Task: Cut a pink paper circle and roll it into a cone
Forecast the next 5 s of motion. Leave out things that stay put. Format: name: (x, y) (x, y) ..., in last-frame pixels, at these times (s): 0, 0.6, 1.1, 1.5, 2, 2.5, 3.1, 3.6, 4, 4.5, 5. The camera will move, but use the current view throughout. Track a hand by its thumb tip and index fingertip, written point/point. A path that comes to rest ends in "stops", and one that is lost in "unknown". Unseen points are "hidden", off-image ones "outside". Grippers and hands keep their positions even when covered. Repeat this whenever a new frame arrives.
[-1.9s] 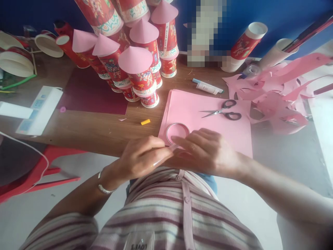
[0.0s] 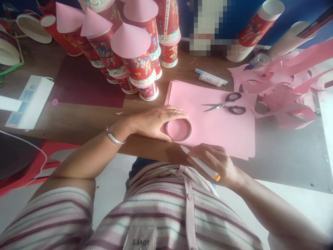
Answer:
white marker pen: (201, 164) (189, 161) (190, 159) (197, 159) (229, 165) (217, 91) (224, 91) (223, 92) (239, 98) (232, 95) (222, 98)
orange pen cap: (143, 115) (143, 115) (143, 115) (143, 115) (143, 115) (143, 115) (143, 115) (143, 115) (145, 113) (191, 97) (194, 101)
thin tape roll: (179, 128) (179, 129) (179, 128) (179, 128) (178, 128) (178, 128) (138, 120) (118, 109) stops
left hand: (172, 139)/(190, 119) (173, 138)/(190, 120) (173, 138)/(190, 120) (174, 138)/(190, 120) (173, 137)/(189, 120) (170, 138)/(188, 119) (137, 130)/(136, 102) (124, 119)/(120, 100) (142, 116)/(144, 118) (193, 99)/(193, 98) (194, 103)/(196, 104)
right hand: (191, 158)/(186, 158) (185, 156)/(178, 153) (187, 155)/(180, 151) (190, 155)/(186, 152) (213, 154)/(209, 150) (209, 100)/(208, 88) (213, 98)/(214, 86) (212, 99)/(212, 88) (225, 89)/(220, 95) (229, 92)/(224, 98) (215, 96)/(214, 101)

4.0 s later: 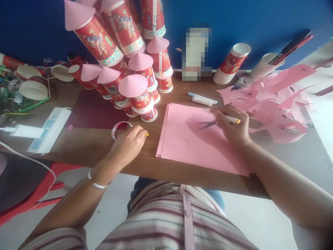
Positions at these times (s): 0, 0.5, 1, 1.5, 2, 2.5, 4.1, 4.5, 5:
white marker pen: (228, 117) (221, 116) (213, 118) (202, 118) (208, 106) stops
orange pen cap: (147, 134) (185, 118) (190, 121) (186, 118) (194, 104) stops
black-handled scissors: (213, 124) (213, 124) (213, 124) (213, 124) (213, 124) (216, 122) (218, 122) (224, 126) (235, 132)
pink paper sheet: (203, 138) (203, 138) (203, 138) (203, 138) (203, 138) (203, 138) (208, 137) (210, 137) (211, 127)
left hand: (144, 136)/(146, 138) (188, 120)/(188, 119) (190, 122)/(191, 123) (187, 117)/(187, 118) (175, 120)/(179, 117) (161, 150)/(165, 141) (168, 134)/(166, 130) (181, 133)/(174, 138) unknown
right hand: (214, 110)/(212, 115) (216, 114)/(215, 118) (206, 117)/(207, 121) (209, 116)/(206, 118) (217, 108)/(211, 108) (222, 120)/(217, 121) (229, 121)/(222, 122) unknown

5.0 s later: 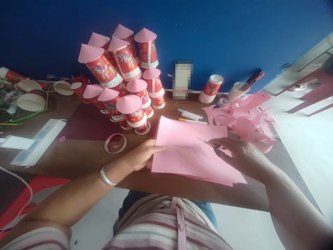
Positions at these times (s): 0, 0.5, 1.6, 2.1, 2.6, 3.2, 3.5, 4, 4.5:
black-handled scissors: (214, 145) (308, 193) (200, 186) (196, 172) stops
pink paper sheet: (195, 141) (195, 132) (184, 130) stops
right hand: (220, 149)/(209, 143) (305, 197)/(290, 166) (200, 193)/(194, 201) (195, 175)/(186, 171) (193, 174)/(186, 171) (192, 174)/(187, 173) (193, 174)/(187, 173) stops

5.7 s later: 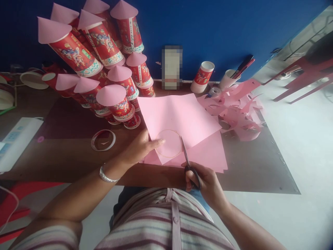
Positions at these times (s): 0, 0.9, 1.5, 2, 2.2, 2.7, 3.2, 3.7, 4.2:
pink paper sheet: (177, 124) (179, 126) (180, 127) (180, 125) (181, 125) (182, 125) (183, 126) stops
right hand: (184, 169)/(180, 170) (182, 171)/(184, 178) (182, 173)/(178, 174) (183, 171)/(181, 175) (183, 171)/(186, 178) (184, 171)/(184, 175) (183, 170)/(184, 176) stops

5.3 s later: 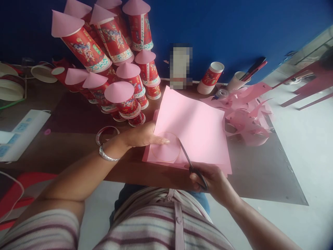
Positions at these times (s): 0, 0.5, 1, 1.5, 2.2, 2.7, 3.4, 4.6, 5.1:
pink paper sheet: (190, 129) (191, 130) (190, 132) (190, 132) (191, 133) (191, 133) (191, 134) (191, 135) (192, 137)
left hand: (173, 143)/(179, 128) (175, 140)/(169, 136) (176, 142)/(174, 134) (176, 142)/(174, 136) (175, 142)/(175, 135) (175, 145)/(173, 138) stops
right hand: (187, 173)/(185, 175) (188, 172)/(189, 181) (187, 172)/(193, 181) (186, 175)/(187, 176) (188, 170)/(187, 175) (187, 170)/(185, 171) (187, 171)/(185, 172) (188, 171)/(183, 169) (189, 170)/(184, 166)

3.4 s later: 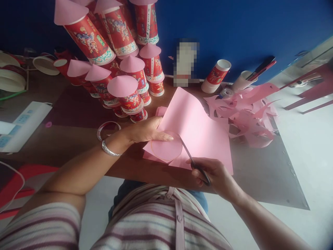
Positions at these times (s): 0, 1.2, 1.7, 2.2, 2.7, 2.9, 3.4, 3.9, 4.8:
black-handled scissors: (193, 162) (193, 162) (192, 160) (191, 156) (191, 153) (191, 152) (191, 148) (191, 147) (195, 138)
pink paper sheet: (194, 132) (195, 134) (195, 136) (195, 139) (195, 139) (195, 138) (195, 137) (196, 137) (203, 135)
left hand: (178, 141)/(175, 136) (176, 142)/(172, 135) (176, 143)/(174, 137) (174, 142)/(172, 137) (174, 141)/(173, 135) (174, 138)/(176, 133) (172, 139)/(176, 131) (174, 137)/(180, 131) (174, 124)/(175, 119)
right hand: (188, 169)/(186, 170) (190, 169)/(184, 167) (190, 169)/(186, 165) (191, 166)/(185, 161) (189, 161)/(187, 162) (191, 160)/(190, 164) (190, 157)/(189, 159) (193, 154)/(188, 157) (194, 142)/(188, 145)

